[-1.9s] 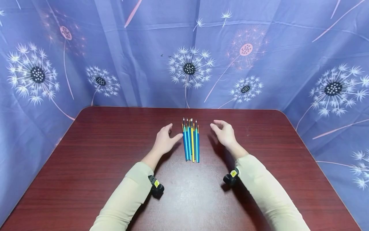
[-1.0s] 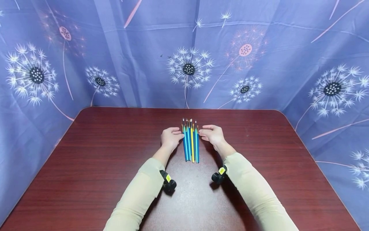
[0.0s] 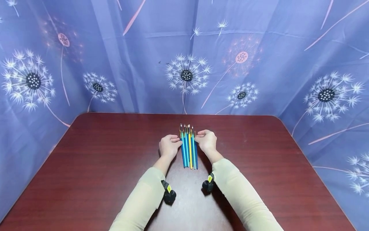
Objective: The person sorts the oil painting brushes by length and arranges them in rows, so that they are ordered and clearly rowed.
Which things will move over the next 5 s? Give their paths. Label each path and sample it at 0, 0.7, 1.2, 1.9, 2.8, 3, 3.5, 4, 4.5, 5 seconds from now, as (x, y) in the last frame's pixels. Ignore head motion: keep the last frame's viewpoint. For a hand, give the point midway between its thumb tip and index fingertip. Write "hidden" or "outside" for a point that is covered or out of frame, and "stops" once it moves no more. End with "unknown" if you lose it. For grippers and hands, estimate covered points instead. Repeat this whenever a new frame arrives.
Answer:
dark blue paintbrush: (196, 150) (199, 151) (200, 150) (201, 149) (205, 147) (207, 146) (214, 144) (219, 139) (221, 134) (221, 132)
right hand: (198, 136) (198, 135) (200, 134) (201, 132) (204, 132) (206, 132) (214, 130) (220, 125) (223, 122) (223, 120)

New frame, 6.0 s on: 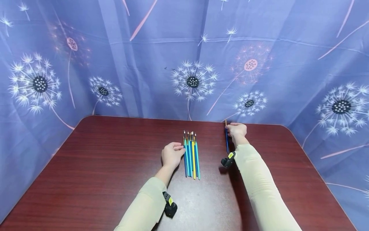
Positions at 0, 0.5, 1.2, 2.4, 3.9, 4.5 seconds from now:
right hand: (230, 126) (230, 126) (230, 125) (214, 128) (198, 133) (200, 137)

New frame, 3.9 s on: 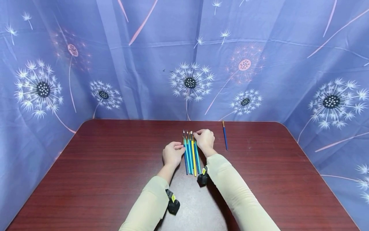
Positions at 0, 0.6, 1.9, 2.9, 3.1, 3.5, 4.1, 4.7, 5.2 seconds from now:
long teal paintbrush: (197, 154) (197, 156) (210, 153) (222, 159) (225, 162) (228, 168) (230, 172) (231, 176) (231, 178)
right hand: (196, 133) (198, 136) (205, 130) (218, 135) (222, 137) (226, 141) (230, 145) (231, 149) (231, 152)

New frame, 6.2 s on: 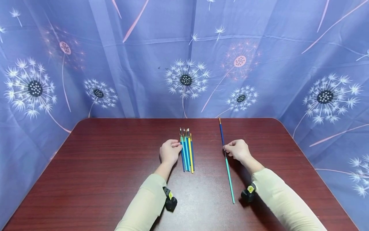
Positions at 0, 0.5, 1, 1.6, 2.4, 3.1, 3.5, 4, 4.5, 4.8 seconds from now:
right hand: (227, 148) (224, 143) (217, 139) (208, 136) (200, 133) (195, 132) (194, 132) (193, 134) stops

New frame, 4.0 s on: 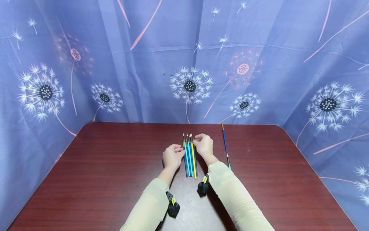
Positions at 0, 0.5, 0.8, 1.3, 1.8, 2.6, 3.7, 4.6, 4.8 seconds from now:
dark blue paintbrush: (195, 158) (199, 161) (199, 159) (195, 141) (200, 141) (213, 152) (231, 147) (234, 141) (233, 140)
right hand: (196, 139) (195, 140) (196, 141) (198, 140) (200, 135) (209, 134) (229, 130) (233, 127) (233, 126)

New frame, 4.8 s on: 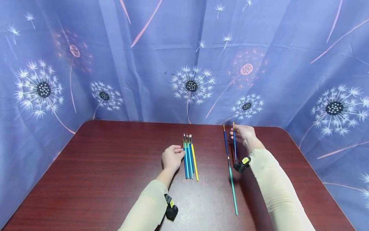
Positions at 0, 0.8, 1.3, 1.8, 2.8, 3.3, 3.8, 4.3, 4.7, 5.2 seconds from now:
dark blue paintbrush: (235, 142) (230, 137) (230, 136) (228, 137) (226, 138) (228, 145) stops
right hand: (235, 127) (233, 126) (232, 127) (231, 129) (230, 130) (230, 129) (231, 129) (228, 129) (223, 128) (217, 129)

